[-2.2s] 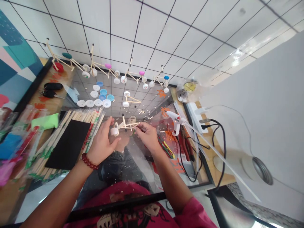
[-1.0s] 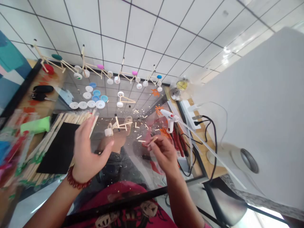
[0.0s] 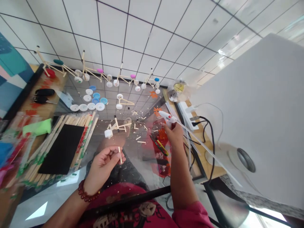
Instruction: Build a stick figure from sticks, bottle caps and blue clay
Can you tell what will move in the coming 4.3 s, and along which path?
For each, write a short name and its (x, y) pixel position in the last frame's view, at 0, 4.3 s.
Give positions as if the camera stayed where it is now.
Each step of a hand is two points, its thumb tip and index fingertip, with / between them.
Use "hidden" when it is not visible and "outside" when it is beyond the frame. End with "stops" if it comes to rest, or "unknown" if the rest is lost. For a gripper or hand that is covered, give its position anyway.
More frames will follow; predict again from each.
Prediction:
white hot glue gun: (168, 118) (153, 162)
left hand: (123, 152)/(121, 151) (118, 151)/(112, 151)
right hand: (162, 121)/(166, 119) (151, 167)/(148, 166)

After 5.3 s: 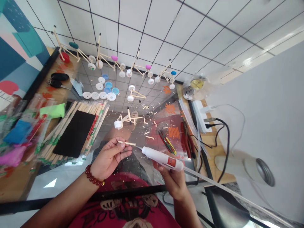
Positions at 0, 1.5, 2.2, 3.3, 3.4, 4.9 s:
short wooden stick: (127, 143) (126, 143) (126, 142) (131, 154) (131, 153) (148, 137)
white hot glue gun: (163, 160) (178, 102) (173, 103) stops
left hand: (128, 144)/(122, 142) (126, 144)/(122, 142) (126, 144)/(121, 141) (132, 147)/(128, 153) (134, 148)/(129, 152) (128, 145)/(128, 134)
right hand: (159, 164)/(156, 162) (170, 106)/(171, 103) (166, 118)/(173, 112) (133, 152)/(126, 145) (132, 151)/(126, 147) (155, 135)/(152, 136)

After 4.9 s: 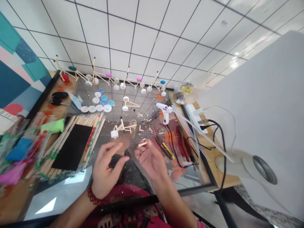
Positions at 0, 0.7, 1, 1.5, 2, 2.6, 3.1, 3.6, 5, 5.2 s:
short wooden stick: (143, 144) (138, 129) (136, 128) stops
left hand: (124, 153)/(123, 142) (121, 140)/(113, 123) (120, 140)/(114, 123) (120, 139)/(116, 125) (121, 138)/(115, 123) (122, 133)/(119, 122) (123, 133)/(119, 122) (123, 134)/(119, 121) (124, 136)/(118, 121) (122, 138)/(116, 122)
right hand: (148, 141)/(146, 142) (139, 126)/(140, 128) (138, 127)/(139, 128) (136, 127)/(139, 129) (136, 127)/(138, 129) (136, 128)/(137, 129) stops

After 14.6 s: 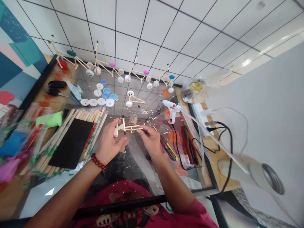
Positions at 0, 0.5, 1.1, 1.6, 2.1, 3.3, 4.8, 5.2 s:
left hand: (123, 136)/(120, 120) (123, 136)/(120, 120) (125, 134)/(119, 117) (126, 130)/(119, 115) (125, 129)/(120, 115) (126, 129)/(120, 117) (125, 131)/(120, 117) (125, 131)/(120, 117)

